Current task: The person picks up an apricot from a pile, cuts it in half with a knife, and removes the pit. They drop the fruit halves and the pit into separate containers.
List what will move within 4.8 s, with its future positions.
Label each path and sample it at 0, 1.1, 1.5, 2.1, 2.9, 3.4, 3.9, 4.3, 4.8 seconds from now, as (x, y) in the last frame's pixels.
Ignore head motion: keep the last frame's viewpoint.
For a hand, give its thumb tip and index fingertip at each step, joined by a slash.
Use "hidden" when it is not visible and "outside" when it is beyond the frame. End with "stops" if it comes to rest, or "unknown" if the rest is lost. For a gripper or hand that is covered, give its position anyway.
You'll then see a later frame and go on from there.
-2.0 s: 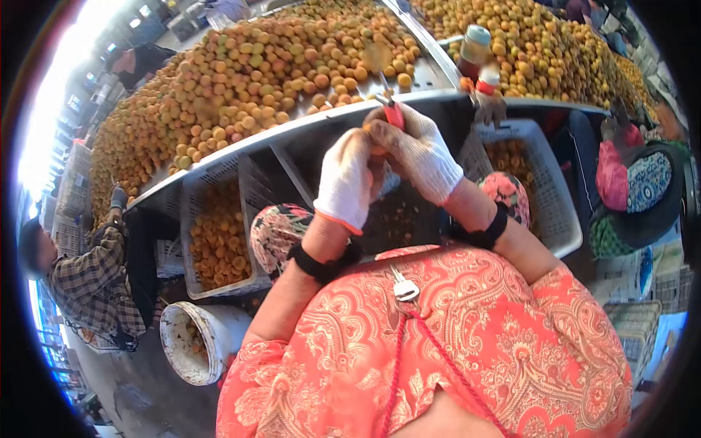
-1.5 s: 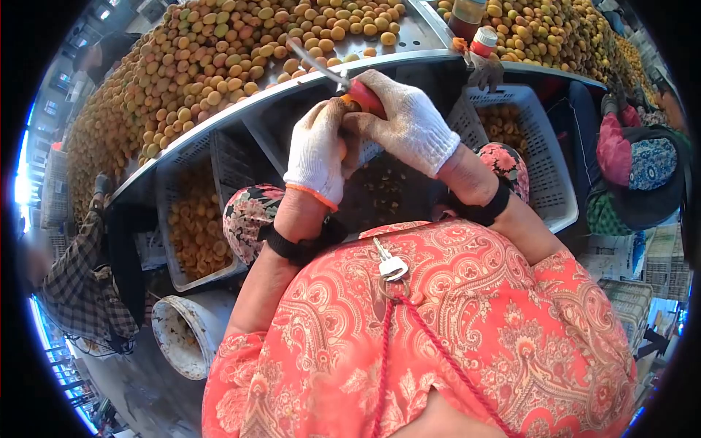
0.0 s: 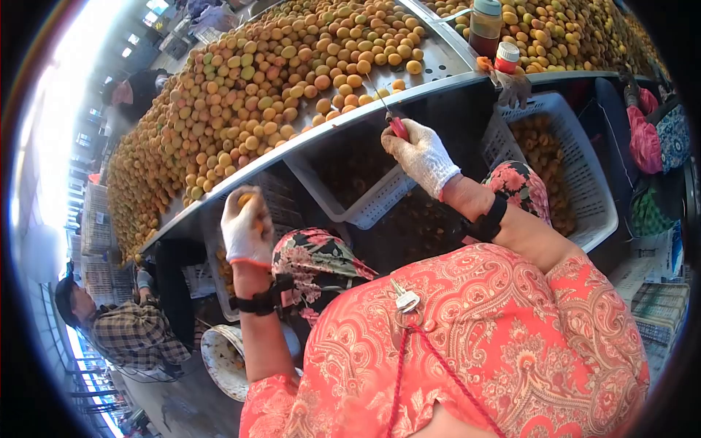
red-handled knife: (392, 118) (415, 117) (417, 117) (391, 158) (384, 175) (379, 171) (382, 166) (382, 160) (385, 154)
apricot: hidden hidden (323, 79) (345, 138) (340, 146) (346, 144) (356, 137) (361, 135) (364, 132)
left hand: (256, 193)/(255, 192) (322, 88)/(320, 80) (328, 85)/(329, 71) (354, 151)/(342, 113) (349, 159)/(329, 118) (337, 143)/(334, 122) (329, 130)/(357, 135) (339, 133)/(359, 127) (337, 127)/(367, 127)
right hand: (384, 140)/(387, 142) (416, 132)/(415, 135) (420, 131)/(419, 138) (388, 174)/(396, 177) (378, 191)/(391, 194) (373, 186)/(381, 188) (382, 179)/(383, 177) (379, 173)/(383, 172) (378, 168)/(374, 162)

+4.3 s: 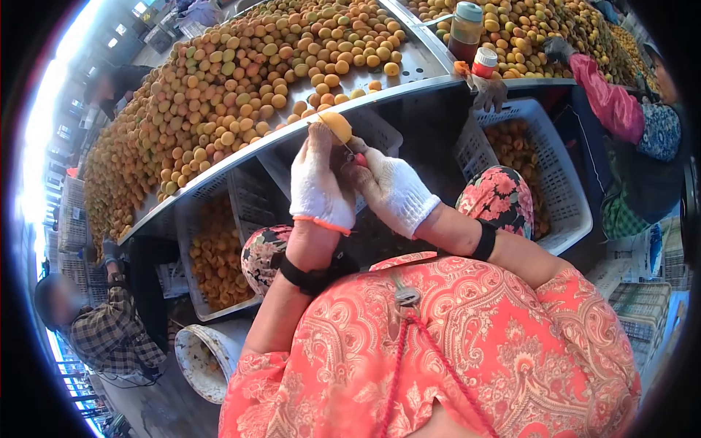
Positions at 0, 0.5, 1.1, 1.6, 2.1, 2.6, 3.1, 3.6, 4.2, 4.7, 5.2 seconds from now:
red-handled knife: (354, 154) (357, 149) (352, 161) (364, 112) (368, 110) (347, 117) (334, 114) (319, 145) (318, 148) (317, 156) (311, 188)
apricot: (334, 129) (337, 127) (317, 135) (350, 134) (360, 133) hidden hidden hidden hidden hidden hidden
left hand: (312, 127)/(333, 122) (311, 120)/(341, 122) (293, 130)/(322, 133) (346, 142)/(350, 120) (347, 135)/(366, 127) (337, 134)/(363, 133) (325, 132)/(340, 124) (320, 155)/(349, 156) (326, 152)/(348, 158) (325, 156)/(353, 161) (348, 166)/(360, 180)
right hand: (350, 167)/(355, 167) (350, 161)/(346, 157) (347, 179)/(358, 180) (349, 122)/(348, 128) (353, 118)/(355, 131) (341, 131)/(352, 129) (326, 124)/(334, 128) (322, 154)/(327, 149) (324, 157)/(328, 151) (323, 162)/(328, 155) (321, 185)/(324, 177)

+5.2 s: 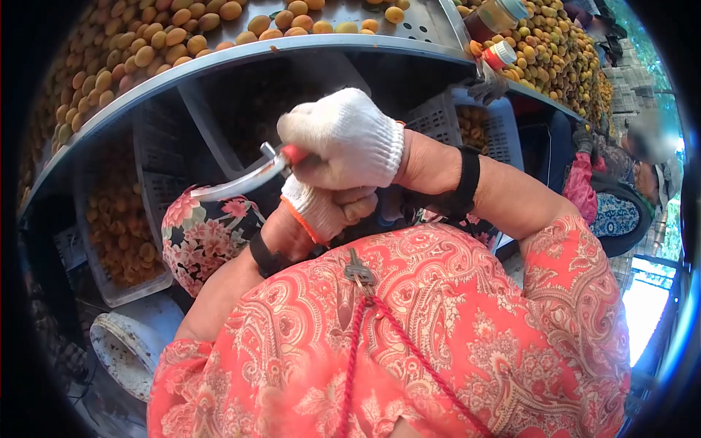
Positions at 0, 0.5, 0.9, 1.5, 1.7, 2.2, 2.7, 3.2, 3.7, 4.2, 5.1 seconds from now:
red-handled knife: (277, 161) (371, 53) (350, 68) (383, 53) (429, 37) (444, 73) (438, 74) (456, 80) (460, 64) (432, 57) (467, 46)
apricot: hidden (349, 120) (340, 108) (321, 118) (324, 116) (318, 127) (318, 131) (323, 160) (335, 146) (343, 136) (339, 137)
left hand: (337, 133)/(350, 157) (331, 95)/(352, 115) (330, 104)/(341, 99) (298, 94)/(326, 86) (316, 101)/(335, 85) (317, 97)/(331, 89) (308, 99)/(328, 94) (356, 138)/(360, 104) (362, 141)/(371, 119) (372, 139)/(366, 111) (350, 122)/(358, 109)
right hand: (296, 158)/(301, 145) (348, 64)/(342, 70) (338, 86)/(341, 84) (360, 69)/(357, 80) (402, 46)/(383, 41) (392, 49)/(370, 71) (374, 58)/(360, 80) (409, 53)/(400, 98) (428, 35)/(422, 95) (398, 35)/(405, 69) (425, 20)/(428, 67)

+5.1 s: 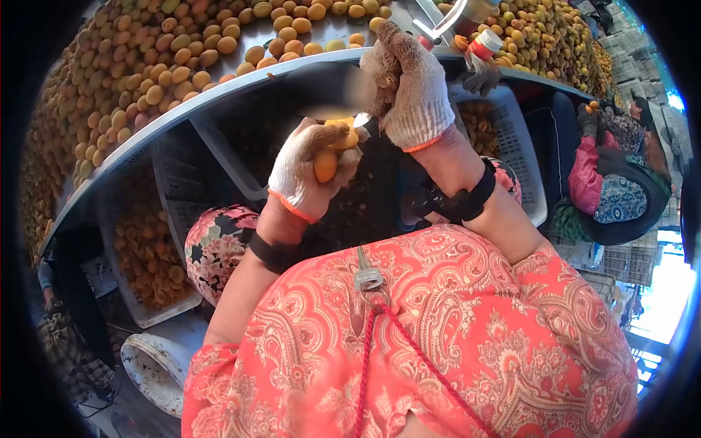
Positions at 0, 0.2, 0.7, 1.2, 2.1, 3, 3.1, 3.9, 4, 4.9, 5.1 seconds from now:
red-handled knife: (428, 39) (425, 43) (416, 50) (387, 57) (413, 47) (412, 59) (417, 62) (343, 134) (341, 126) (352, 128) (354, 132)
apricot: (334, 146) (335, 142) (334, 147) (335, 151) (342, 155) (346, 143) (347, 141) (291, 155) (259, 158) hidden hidden
left hand: (340, 131)/(348, 119) (344, 132)/(346, 115) (338, 124)/(347, 111) (321, 115)/(336, 110) (357, 140)/(362, 127) (369, 146)/(356, 118) (371, 148)/(359, 121) (266, 114)/(282, 123) (237, 119)/(251, 124) (92, 224)/(92, 224) (163, 81)/(168, 73)
right hand: (385, 25)/(396, 67) (381, 32)/(388, 66) (369, 34)/(375, 74) (332, 51)/(330, 65) (375, 27)/(376, 52) (382, 39)/(391, 66) (387, 40)/(396, 68) (315, 152)/(310, 144) (316, 143)/(311, 132) (357, 148)/(357, 137) (359, 148)/(357, 141)

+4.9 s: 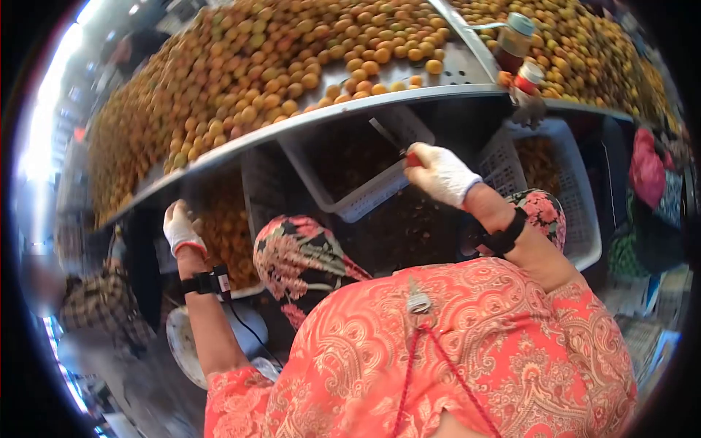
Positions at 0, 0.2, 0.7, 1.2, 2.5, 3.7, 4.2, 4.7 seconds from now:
red-handled knife: (405, 154) (409, 158) (429, 165) (450, 128) (458, 161) (450, 153) (434, 151) (481, 122)
apricot: hidden hidden hidden (354, 49) (421, 124) (414, 109) (421, 118) (451, 140)
left hand: (180, 202)/(180, 203) (260, 105)/(263, 100) (349, 65)/(362, 54) (356, 48)/(358, 39) (432, 141)/(414, 91) (430, 126)/(426, 101) (392, 113)/(425, 114) (453, 147)/(454, 120)
right hand: (408, 170)/(410, 162) (411, 171)/(412, 166) (436, 174)/(440, 173) (450, 139)/(449, 140) (452, 180)/(454, 188) (439, 169)/(444, 176) (430, 171)/(434, 157) (467, 140)/(457, 117)

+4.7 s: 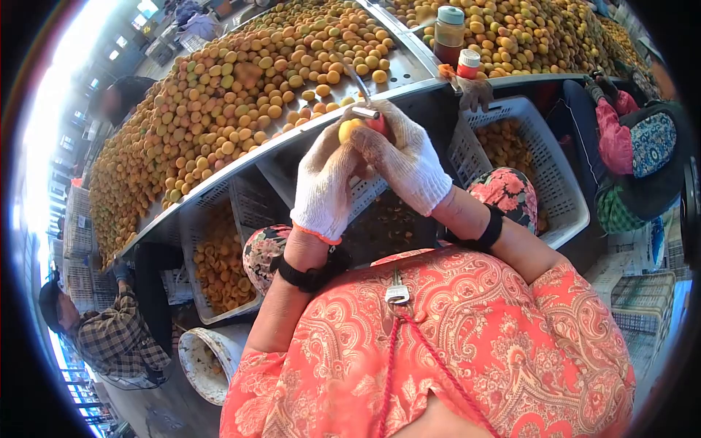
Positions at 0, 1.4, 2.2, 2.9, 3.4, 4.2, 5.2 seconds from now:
red-handled knife: (370, 113) (377, 115) (428, 115) (408, 125) (394, 129) (390, 130) (354, 148)
apricot: (352, 134) (326, 172) (332, 163) (332, 157) (195, 211) hidden hidden
apricot: hidden hidden hidden hidden hidden (310, 91) (306, 137)
left hand: (352, 138)/(358, 118) (307, 149)/(346, 147) (318, 146)/(337, 149) (327, 146)/(331, 129) (197, 210)/(192, 201) (313, 95)/(310, 84) (303, 143)/(306, 123)
right hand: (355, 129)/(355, 115) (365, 127)/(374, 137) (373, 109)/(371, 113) (381, 105)/(370, 126) (364, 131)/(365, 134) (377, 144)/(377, 144) (352, 159)/(357, 167)

